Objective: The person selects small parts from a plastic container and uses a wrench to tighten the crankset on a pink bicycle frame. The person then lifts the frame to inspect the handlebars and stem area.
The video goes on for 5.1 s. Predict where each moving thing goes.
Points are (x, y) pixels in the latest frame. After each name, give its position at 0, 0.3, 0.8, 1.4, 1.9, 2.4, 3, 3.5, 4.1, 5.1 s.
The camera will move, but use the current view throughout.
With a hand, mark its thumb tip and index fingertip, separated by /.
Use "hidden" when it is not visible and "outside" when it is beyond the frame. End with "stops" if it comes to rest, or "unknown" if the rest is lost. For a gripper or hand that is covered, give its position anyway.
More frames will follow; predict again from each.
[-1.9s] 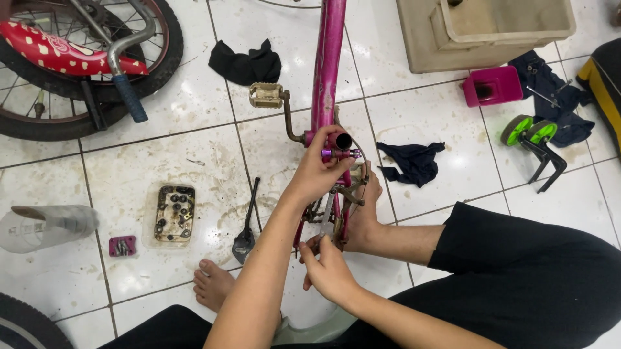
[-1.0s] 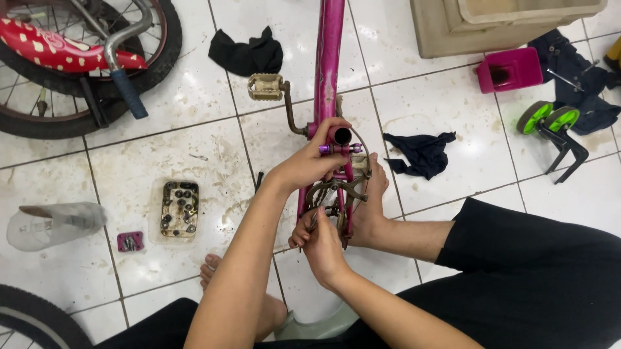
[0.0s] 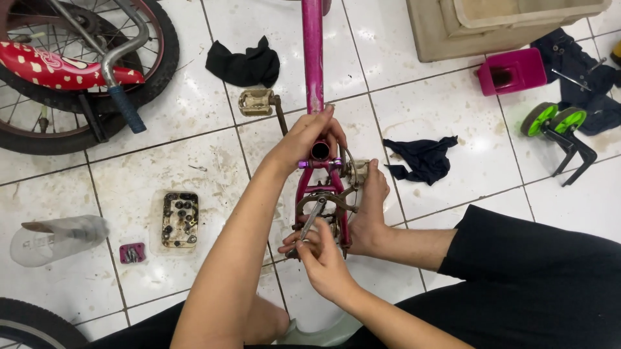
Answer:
silver combination wrench: (309, 225) (304, 227) (307, 213) (317, 218) (307, 211) (311, 202) (298, 190) (313, 182) hidden (294, 189)
left hand: (332, 108)/(346, 146) (330, 111)/(352, 147) (333, 108)/(352, 152) (346, 131)/(351, 160) (346, 136)/(350, 161) (348, 138)/(350, 152) (348, 138)/(347, 151) (351, 139)/(347, 152) (341, 143)/(344, 159) (347, 126)/(350, 149)
right hand: (299, 241)/(300, 225) (301, 247)/(291, 233) (300, 234)/(302, 247) (277, 262)/(297, 256) (255, 244)/(274, 242) (254, 230)/(271, 228) (270, 185)/(279, 200) (289, 165)/(289, 188) (247, 199)/(259, 195) (287, 192)/(284, 193)

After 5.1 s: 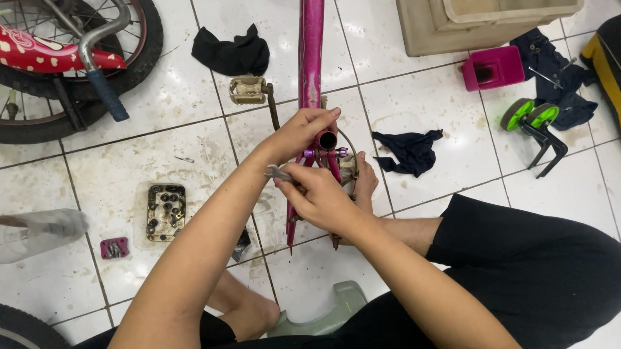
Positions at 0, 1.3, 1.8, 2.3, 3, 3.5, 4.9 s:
silver combination wrench: (287, 177) (368, 190) (369, 189) (372, 195) (326, 198) (328, 201) (364, 202)
left hand: (339, 115)/(342, 138) (327, 107)/(339, 139) stops
right hand: (280, 181)/(276, 182) (352, 192)/(350, 192) (351, 196)/(350, 194) (354, 192)/(358, 188) (324, 198)/(323, 188) (320, 197)/(322, 189) (373, 200)/(369, 195)

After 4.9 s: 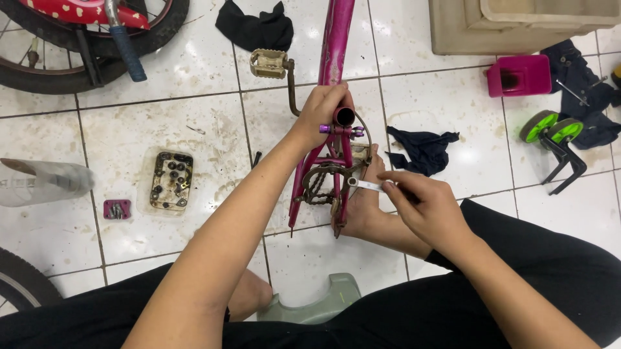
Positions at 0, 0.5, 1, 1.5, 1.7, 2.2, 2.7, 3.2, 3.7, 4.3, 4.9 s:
silver combination wrench: (376, 187) (358, 177) (359, 172) (359, 175) (360, 179) (361, 180) (374, 173) (360, 183) (362, 170) stops
right hand: (385, 186)/(381, 180) (363, 178)/(368, 178) (367, 175)/(385, 172) (367, 176)/(382, 181) (369, 184)/(376, 187) (371, 179)/(379, 193) (389, 180)/(390, 193) (376, 185)/(377, 189) (375, 169)/(383, 179) (375, 173)/(386, 190) (365, 175)/(374, 177)

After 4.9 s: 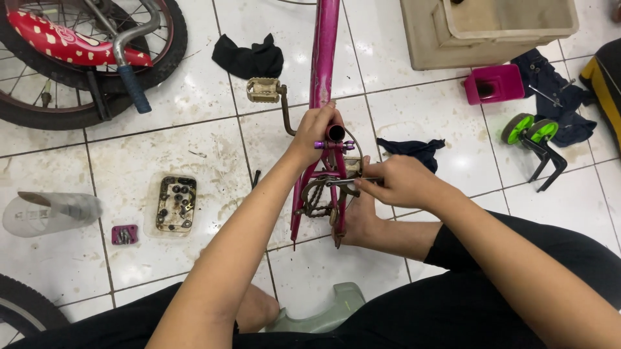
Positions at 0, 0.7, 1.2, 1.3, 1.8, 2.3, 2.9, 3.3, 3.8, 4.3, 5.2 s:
silver combination wrench: (352, 181) (349, 181) (349, 181) (350, 185) (350, 195) (343, 200) (344, 208) (345, 209) (334, 212) (322, 213) (316, 209)
left hand: (335, 104)/(346, 137) (337, 107)/(346, 138) (336, 105)/(345, 135) (337, 105)/(346, 137) (334, 97)/(345, 137) (335, 101)/(344, 138) (338, 108)/(344, 141) (325, 98)/(335, 143) stops
right hand: (358, 182)/(367, 184) (355, 181)/(373, 187) (354, 176)/(374, 183) (355, 184)/(372, 195) (355, 200)/(364, 218) (348, 204)/(347, 227) (357, 221)/(355, 233) (354, 232)/(361, 236) (325, 242)/(345, 252) (296, 247)/(320, 259) (297, 222)/(290, 229)

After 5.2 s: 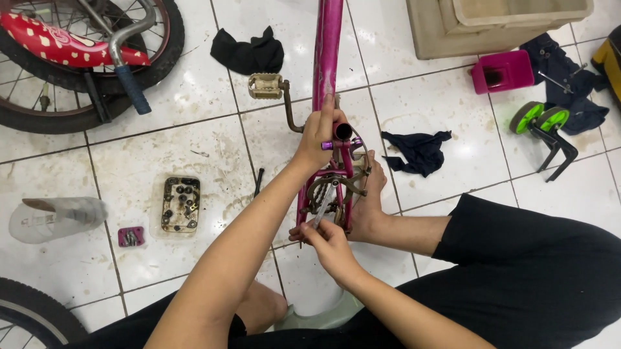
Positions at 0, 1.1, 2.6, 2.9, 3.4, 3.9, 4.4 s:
silver combination wrench: (322, 209) (316, 188) (339, 216) (336, 219) (350, 210) (370, 187) (371, 186)
right hand: (303, 224)/(296, 231) (292, 194)/(299, 213) (332, 188)/(334, 185) (331, 185)/(331, 184) (341, 185)/(345, 183) (357, 188)/(359, 185) (349, 192)/(352, 196)

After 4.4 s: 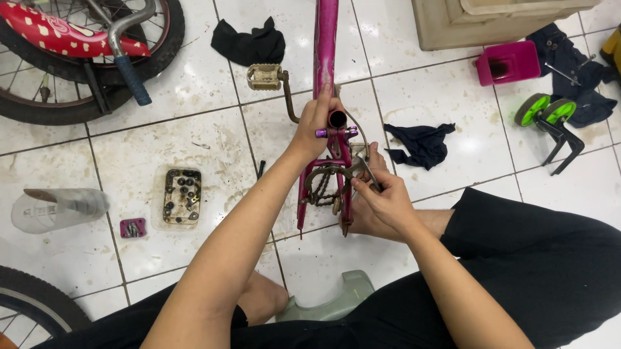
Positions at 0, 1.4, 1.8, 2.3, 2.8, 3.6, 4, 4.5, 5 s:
pink bicycle frame: (324, 84) (324, 85) (324, 84) (327, 86) (329, 85) (327, 84) (318, 87) (318, 98) (316, 102)
silver combination wrench: (372, 176) (380, 196) (342, 232) (342, 215) (345, 206) (344, 214) (379, 198) (346, 183) (344, 186)
left hand: (325, 86)/(343, 128) (325, 84)/(339, 126) (327, 85)/(341, 127) (331, 84)/(338, 124) (331, 82)/(341, 124) (330, 82)/(337, 123) (317, 87)/(327, 126) (299, 87)/(316, 109) (292, 134)/(313, 158)
right hand: (350, 182)/(353, 186) (361, 202)/(358, 201) (329, 228)/(328, 249) (319, 213)/(320, 197) (314, 212)/(312, 196) (315, 219)/(315, 200) (364, 194)/(352, 194) (346, 181)/(339, 198) (342, 179)/(333, 201)

